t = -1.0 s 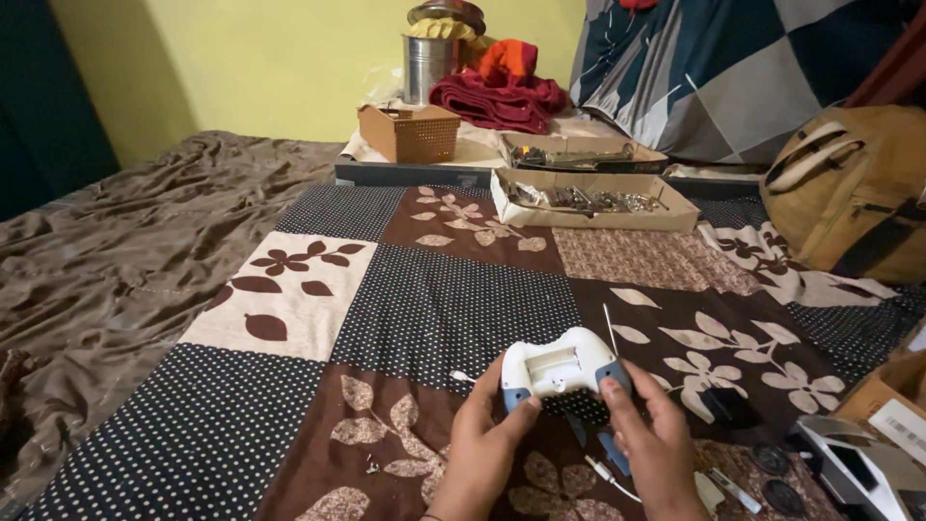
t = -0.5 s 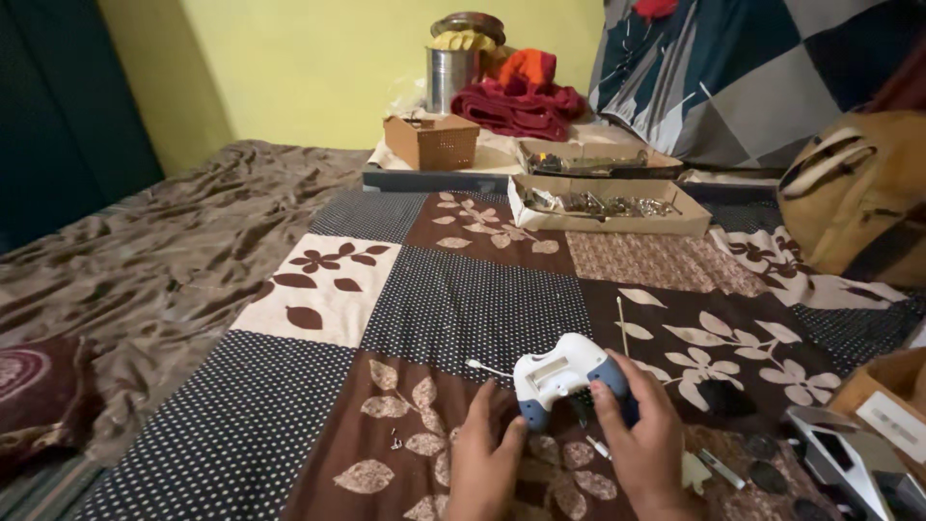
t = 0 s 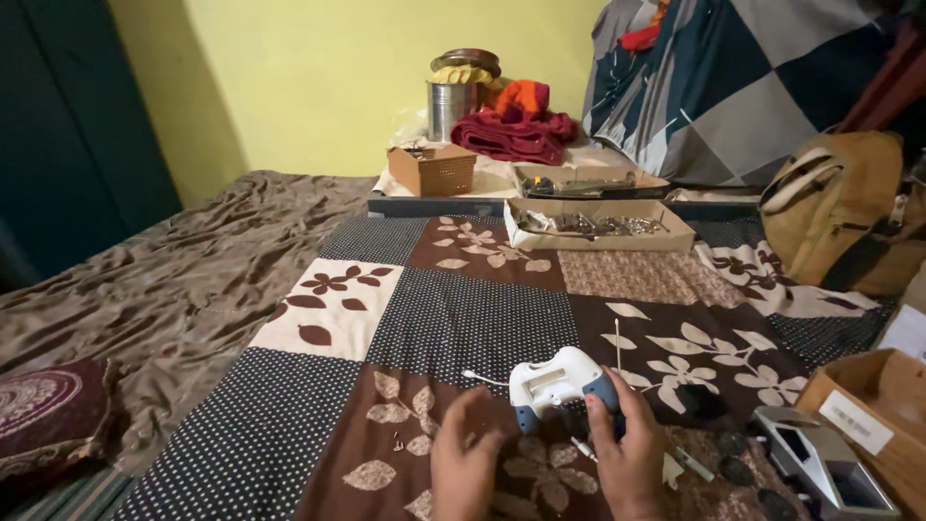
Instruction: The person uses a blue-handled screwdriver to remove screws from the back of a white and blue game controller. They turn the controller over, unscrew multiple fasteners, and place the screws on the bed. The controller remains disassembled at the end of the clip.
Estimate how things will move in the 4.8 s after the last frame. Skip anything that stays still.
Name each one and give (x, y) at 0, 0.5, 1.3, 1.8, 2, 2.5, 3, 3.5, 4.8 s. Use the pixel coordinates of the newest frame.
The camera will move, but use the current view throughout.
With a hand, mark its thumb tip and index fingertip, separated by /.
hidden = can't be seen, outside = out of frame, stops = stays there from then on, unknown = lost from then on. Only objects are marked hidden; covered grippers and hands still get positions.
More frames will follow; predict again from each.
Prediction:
white and blue game controller: (560, 386) (551, 377) (497, 358) (548, 378) (543, 378) (538, 377) (523, 377) (527, 379) (533, 376)
blue-handled screwdriver: (619, 405) (624, 397) (560, 423) (576, 432) stops
white AA battery: hidden hidden (640, 433) (640, 433) (640, 433) (624, 427) (540, 365) (536, 373) (530, 377)
left hand: (498, 439)/(481, 394) (526, 386)/(516, 362) (468, 357)/(474, 360) (527, 376)/(528, 366) (516, 367)/(527, 369) (492, 352)/(514, 365) (489, 368)/(514, 362) stops
right hand: (592, 396)/(608, 369) (607, 394)/(610, 376) (568, 428)/(563, 406) (702, 509)/(674, 485) (695, 515)/(667, 488) (622, 427)/(611, 417) (546, 362)/(549, 347) (540, 370)/(550, 353) (538, 373)/(547, 367)

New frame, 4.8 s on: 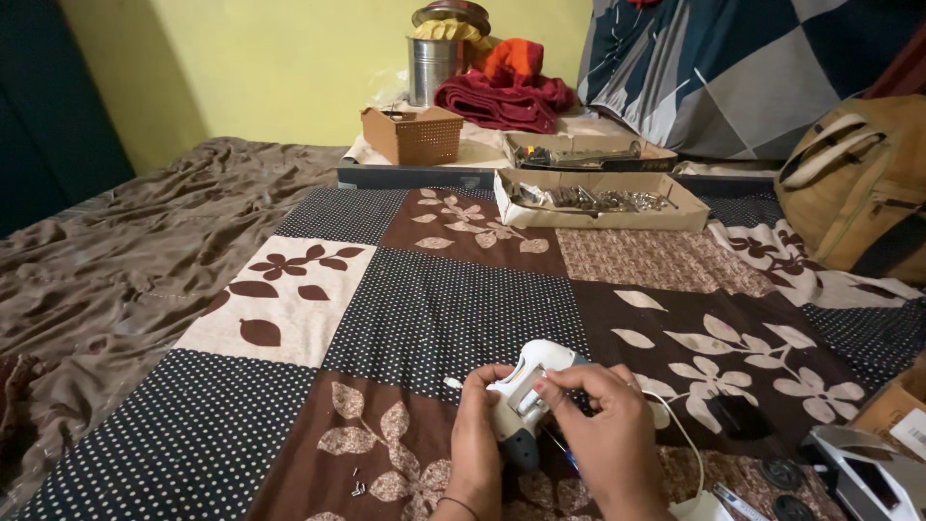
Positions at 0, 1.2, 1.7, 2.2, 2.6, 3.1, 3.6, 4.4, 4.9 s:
white and blue game controller: (532, 391) (540, 385) (530, 385) (503, 366) (560, 398) (577, 404) (552, 390) (533, 385) (533, 386)
white AA battery: (531, 397) (539, 390) (529, 382) (501, 361) (556, 389) (576, 403) (560, 394) (536, 381) (540, 384)
white AA battery: (741, 505) (741, 505) (741, 505) (741, 505) (758, 517) (705, 370) (579, 351) (562, 362) (557, 378)
left hand: (483, 381)/(510, 373) (524, 396)/(511, 376) (520, 386)/(492, 371) (480, 372)/(481, 363) (533, 395)/(534, 385) (552, 424)/(553, 378) (532, 392)/(504, 362) (507, 369)/(530, 367) (513, 368)/(537, 369)
right hand: (540, 389)/(552, 381) (559, 386)/(565, 341) (624, 381)/(620, 379) (671, 388)/(660, 390) (733, 501)/(716, 477) (700, 378)/(692, 342) (581, 348)/(576, 327) (560, 372)/(567, 346) (557, 374)/(561, 355)

